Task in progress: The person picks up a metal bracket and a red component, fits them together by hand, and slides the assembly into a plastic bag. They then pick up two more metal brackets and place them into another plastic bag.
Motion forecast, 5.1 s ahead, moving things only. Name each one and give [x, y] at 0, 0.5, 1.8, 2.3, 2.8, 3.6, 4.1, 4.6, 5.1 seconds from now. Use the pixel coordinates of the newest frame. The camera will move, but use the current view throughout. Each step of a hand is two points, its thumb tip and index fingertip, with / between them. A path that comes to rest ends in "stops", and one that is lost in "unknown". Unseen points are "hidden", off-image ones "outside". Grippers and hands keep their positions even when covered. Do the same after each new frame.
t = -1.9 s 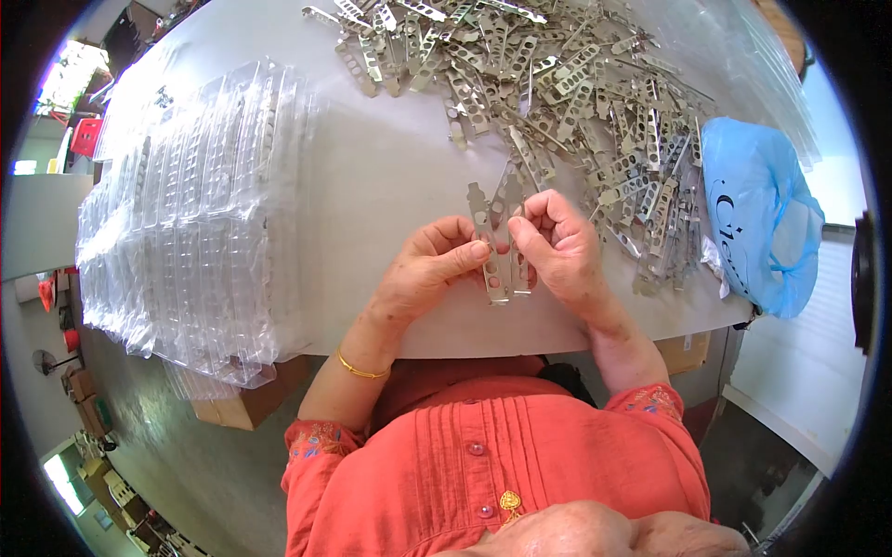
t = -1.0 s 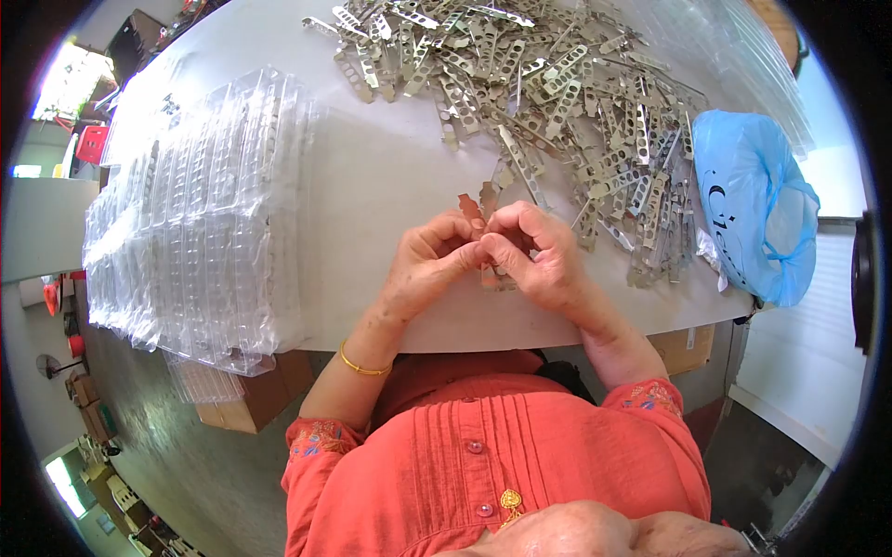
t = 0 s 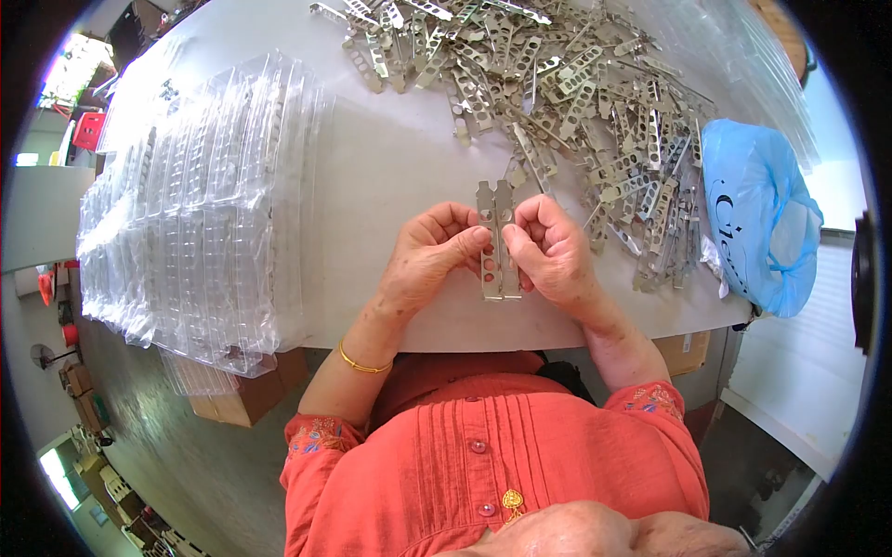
left hand: [482, 229]/[485, 224] [483, 228]/[484, 227] [484, 232]/[485, 229] [483, 232]/[485, 230] [482, 231]/[484, 229] [474, 225]/[465, 228] [483, 228]/[472, 225] [488, 234]/[480, 227] [484, 234]/[479, 223]

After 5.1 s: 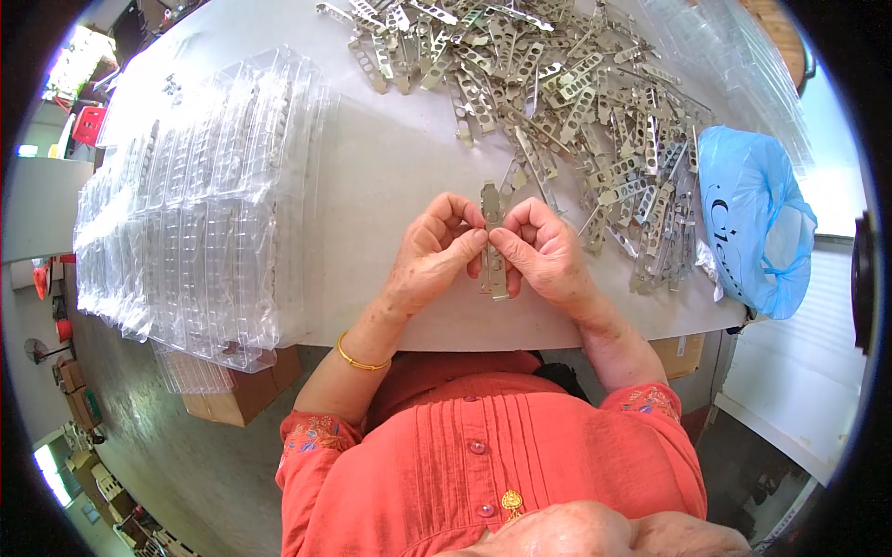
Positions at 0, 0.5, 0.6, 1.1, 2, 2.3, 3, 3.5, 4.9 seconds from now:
perforated metal bracket: [491, 240] [491, 242] [491, 242] [495, 245] [486, 240] [481, 250] [471, 273] [464, 290] [523, 307]
perforated metal bracket: [495, 242] [493, 243] [493, 243] [496, 246] [487, 241] [482, 251] [471, 275] [463, 292] [524, 309]
left hand: [486, 233]/[481, 223] [485, 237]/[478, 224] [484, 235]/[477, 224] [486, 237]/[476, 228] [468, 253]/[470, 247] [451, 288]/[461, 281] [442, 298]/[441, 299] [460, 310]/[466, 287] [506, 318]/[508, 310]
right hand: [501, 234]/[509, 235] [499, 237]/[508, 239] [498, 238]/[508, 238] [500, 241]/[505, 233] [501, 247]/[505, 221] [481, 283]/[481, 270] [475, 299]/[475, 295] [488, 306]/[482, 297] [775, 228]/[772, 231]

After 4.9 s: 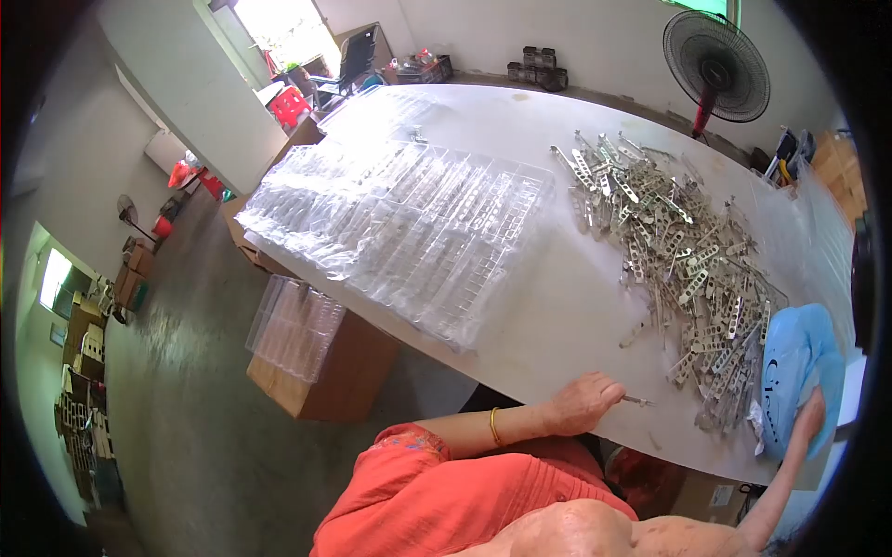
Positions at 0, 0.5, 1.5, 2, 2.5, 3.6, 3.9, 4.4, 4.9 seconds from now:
perforated metal bracket: [627, 398] [626, 391] [595, 375] [599, 390] [574, 362] [606, 408] [605, 404] [611, 414] [576, 363]
perforated metal bracket: [627, 400] [626, 392] [596, 375] [600, 391] [574, 364] [606, 409] [605, 405] [611, 415] [576, 365]
small clear plastic bag: hidden hidden [652, 362] [632, 366] [632, 361] [601, 429] [612, 442] [619, 442] [602, 382]
left hand: [612, 404]/[617, 397] [615, 396]/[614, 390] [592, 384]/[600, 390] [589, 395]/[592, 390] [569, 370]/[568, 372] [607, 404]/[610, 400] [604, 404]/[606, 399] [602, 409]/[608, 403] [571, 366]/[571, 363]
right hand: [817, 392]/[815, 398] [830, 386]/[832, 388] [672, 349]/[665, 357] [652, 353]/[648, 363] [671, 355]/[665, 363] [623, 406]/[626, 397] [631, 407]/[630, 398] [629, 396]/[626, 387] [630, 398]/[626, 393]

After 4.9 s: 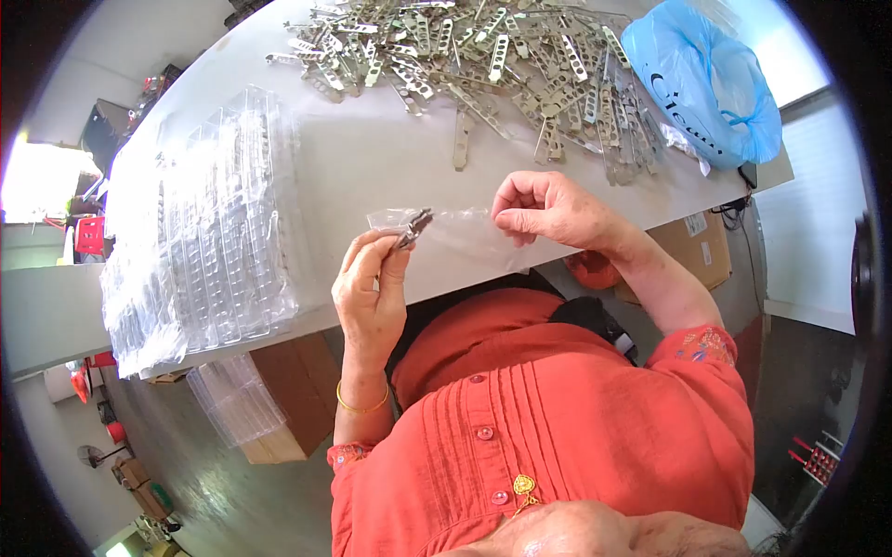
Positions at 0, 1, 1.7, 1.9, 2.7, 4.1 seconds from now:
perforated metal bracket: [404, 240] [370, 234] [388, 233] [390, 219] [393, 247] [412, 272]
perforated metal bracket: [406, 241] [373, 235] [390, 234] [392, 220] [394, 246] [414, 272]
small clear plastic bag: [453, 233] [435, 212] [438, 187] [442, 192] [460, 213] [502, 182]
left hand: [401, 247]/[399, 243] [377, 249]/[386, 239] [395, 243]/[398, 223] [392, 239]/[395, 224] [397, 257]/[403, 242] [409, 288]/[421, 277]
right hand: [501, 224]/[496, 219] [525, 167]/[503, 157] [504, 150]/[510, 164] [495, 156]/[498, 173] [513, 167]/[512, 175] [516, 181]/[517, 192]

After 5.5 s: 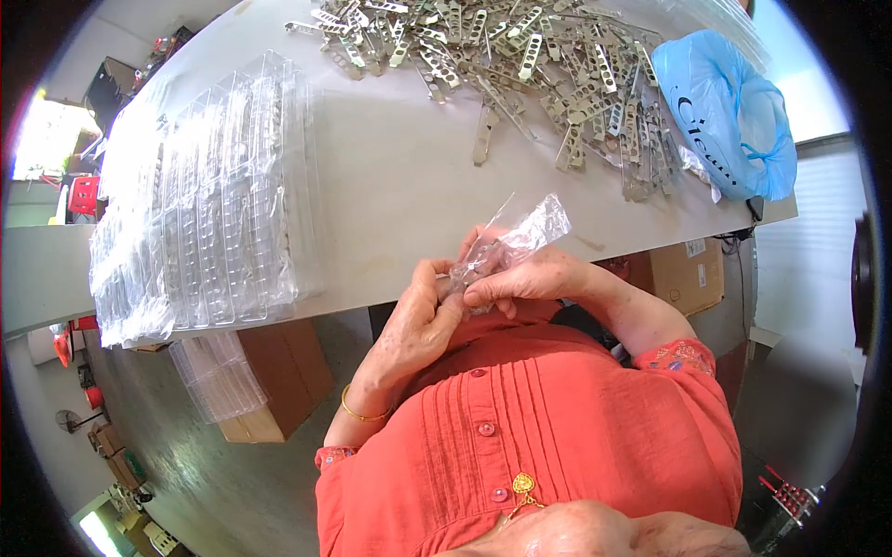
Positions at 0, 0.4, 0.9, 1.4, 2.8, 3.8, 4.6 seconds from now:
perforated metal bracket: [467, 272] [472, 267] [471, 267] [475, 256] [487, 241] [489, 235] [484, 214]
perforated metal bracket: [468, 272] [473, 268] [472, 268] [476, 257] [489, 243] [489, 237] [484, 215]
small clear plastic bag: [513, 242] [508, 249] [495, 259] [492, 260] [481, 264] [481, 245] [467, 217]
left hand: [462, 295]/[461, 271] [467, 280]/[472, 276] [461, 284]/[466, 285] [468, 279]/[469, 282] [461, 289]/[466, 268] [430, 264]/[425, 256] [417, 236]/[411, 242]
right hand: [470, 297]/[465, 271] [465, 306]/[447, 249] [469, 294]/[454, 255] [479, 287]/[467, 250] [519, 220]/[514, 229] [523, 224]/[521, 223] [516, 219]/[518, 209]

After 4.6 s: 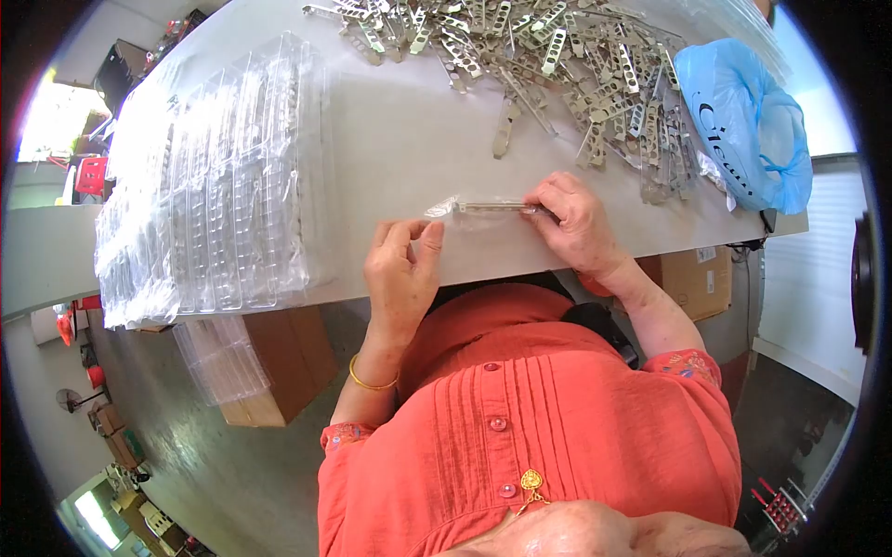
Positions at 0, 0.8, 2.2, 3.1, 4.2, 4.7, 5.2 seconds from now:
perforated metal bracket: [502, 207] [501, 218] [220, 228] hidden hidden hidden hidden
perforated metal bracket: [502, 209] [501, 219] [222, 229] hidden hidden hidden hidden
small clear plastic bag: [485, 210] [478, 223] [238, 231] hidden hidden hidden hidden
left hand: [434, 227]/[426, 233] [430, 236]/[425, 238] [224, 262]/[222, 250] [162, 141]/[162, 145] [477, 173]/[435, 197] [510, 212]/[478, 237] [507, 215]/[480, 238]
right hand: [534, 215]/[536, 204] [529, 227]/[532, 216] [525, 231]/[521, 176] [536, 215]/[529, 181] [541, 214]/[532, 189] [540, 218]/[529, 202] [542, 129]/[548, 109]

